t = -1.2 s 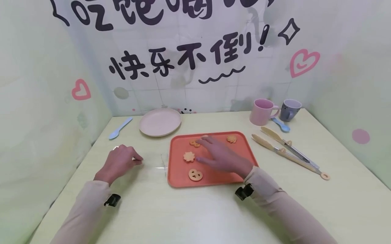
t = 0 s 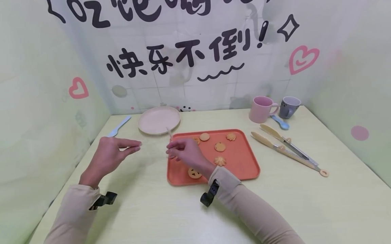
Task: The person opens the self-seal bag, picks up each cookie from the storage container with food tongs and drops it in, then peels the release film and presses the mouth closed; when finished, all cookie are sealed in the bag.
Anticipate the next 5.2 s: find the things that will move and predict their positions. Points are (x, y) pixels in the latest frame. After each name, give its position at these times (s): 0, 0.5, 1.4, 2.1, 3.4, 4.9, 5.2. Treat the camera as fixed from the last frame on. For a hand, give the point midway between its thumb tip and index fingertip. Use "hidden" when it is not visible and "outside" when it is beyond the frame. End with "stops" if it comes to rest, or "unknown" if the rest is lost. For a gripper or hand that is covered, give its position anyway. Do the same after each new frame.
clear self-seal plastic bag: (147, 144) (147, 145) (147, 151) (144, 154) (144, 157) stops
beige and steel food tongs: (287, 146) (287, 146) (287, 146) (284, 145) (270, 135) (251, 139) (242, 140)
round swirl cookie: (231, 136) (231, 136) (231, 136) (231, 136) (231, 136) (224, 136) (215, 137)
left hand: (139, 149) (138, 148) (138, 151) (135, 154) stops
right hand: (167, 150) (172, 152) (244, 136) (286, 143) (274, 136) (254, 141) (244, 141)

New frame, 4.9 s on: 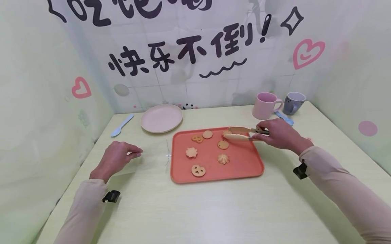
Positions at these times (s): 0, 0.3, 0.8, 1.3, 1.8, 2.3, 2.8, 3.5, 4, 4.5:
beige and steel food tongs: (255, 135) (246, 136) (224, 138) (203, 144) (184, 150) (171, 152) (183, 152) (218, 150) (216, 150) (204, 150)
round swirl cookie: (227, 134) (217, 134) (195, 139) (174, 148) (158, 155) (148, 157) stops
flat flower-shaped cookie: (192, 152) (192, 152) (192, 152) (192, 152) (192, 152) (192, 152) (192, 152) (192, 152) (191, 151) (177, 151)
right hand: (258, 138) (248, 138) (227, 141) (204, 147) (185, 154) (172, 156) (186, 155) (222, 154) (220, 154) (207, 154)

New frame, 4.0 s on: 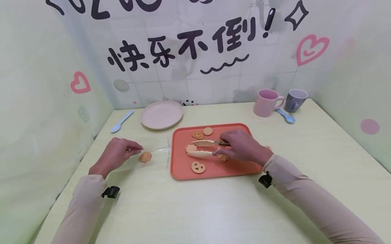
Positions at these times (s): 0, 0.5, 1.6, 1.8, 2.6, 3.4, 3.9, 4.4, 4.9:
beige and steel food tongs: (217, 148) (204, 148) (170, 150) (167, 150) (175, 151) (221, 161) (228, 160) (222, 155) (197, 149)
flat flower-shaped cookie: (191, 148) (177, 148) (147, 152) (146, 151) (143, 154) stops
pale pretzel-shaped cookie: (198, 167) (198, 167) (198, 167) (198, 167) (198, 167) (198, 167) (198, 167) (194, 160) (168, 152)
right hand: (221, 152) (207, 151) (172, 154) (169, 154) (180, 155) (224, 163) (232, 163) (228, 159) (199, 153)

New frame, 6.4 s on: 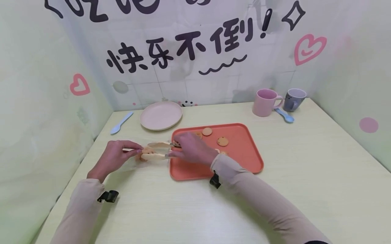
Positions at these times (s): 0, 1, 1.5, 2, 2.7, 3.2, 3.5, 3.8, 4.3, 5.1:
beige and steel food tongs: (170, 150) (218, 139) (217, 137) (216, 138) (192, 147) (173, 150) (170, 149) (172, 151) (197, 147) (248, 151)
golden pretzel-shaped cookie: (199, 135) (199, 135) (199, 135) (196, 138) (165, 148) (149, 149) (146, 150) (148, 150) stops
right hand: (173, 153) (222, 144) (223, 140) (221, 142) (196, 151) (179, 154) (175, 153) (177, 153) (202, 151) (251, 155)

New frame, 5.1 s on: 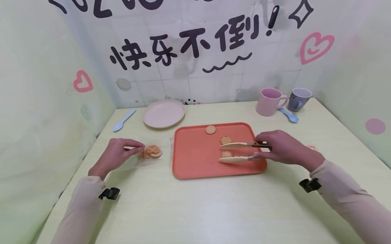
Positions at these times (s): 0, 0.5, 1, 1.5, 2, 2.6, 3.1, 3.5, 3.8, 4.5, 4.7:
beige and steel food tongs: (252, 151) (259, 152) (240, 149) (198, 147) (186, 149) (178, 149) (175, 149) (183, 149) (184, 151) (197, 145) (215, 140)
ridged star-shaped cookie: (226, 155) (228, 154) (210, 149) (170, 149) (160, 151) (153, 152) (149, 153) (150, 154) (151, 156) (147, 159) (147, 159)
right hand: (255, 155) (263, 156) (245, 152) (200, 151) (189, 153) (180, 153) (176, 153) (187, 153) (189, 155) (200, 150) (218, 144)

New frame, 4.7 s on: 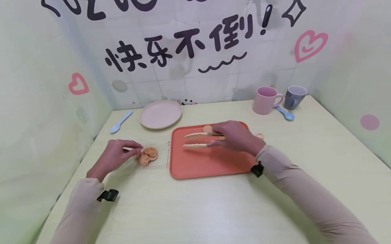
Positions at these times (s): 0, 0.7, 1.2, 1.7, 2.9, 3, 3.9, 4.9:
beige and steel food tongs: (211, 140) (232, 132) (230, 132) (206, 146) (175, 151) (174, 149) (171, 150) (223, 147)
plain pale round cookie: (208, 129) (208, 129) (206, 129) (177, 149) (148, 149) stops
right hand: (214, 144) (238, 135) (235, 135) (212, 149) (181, 153) (179, 152) (176, 153) (229, 151)

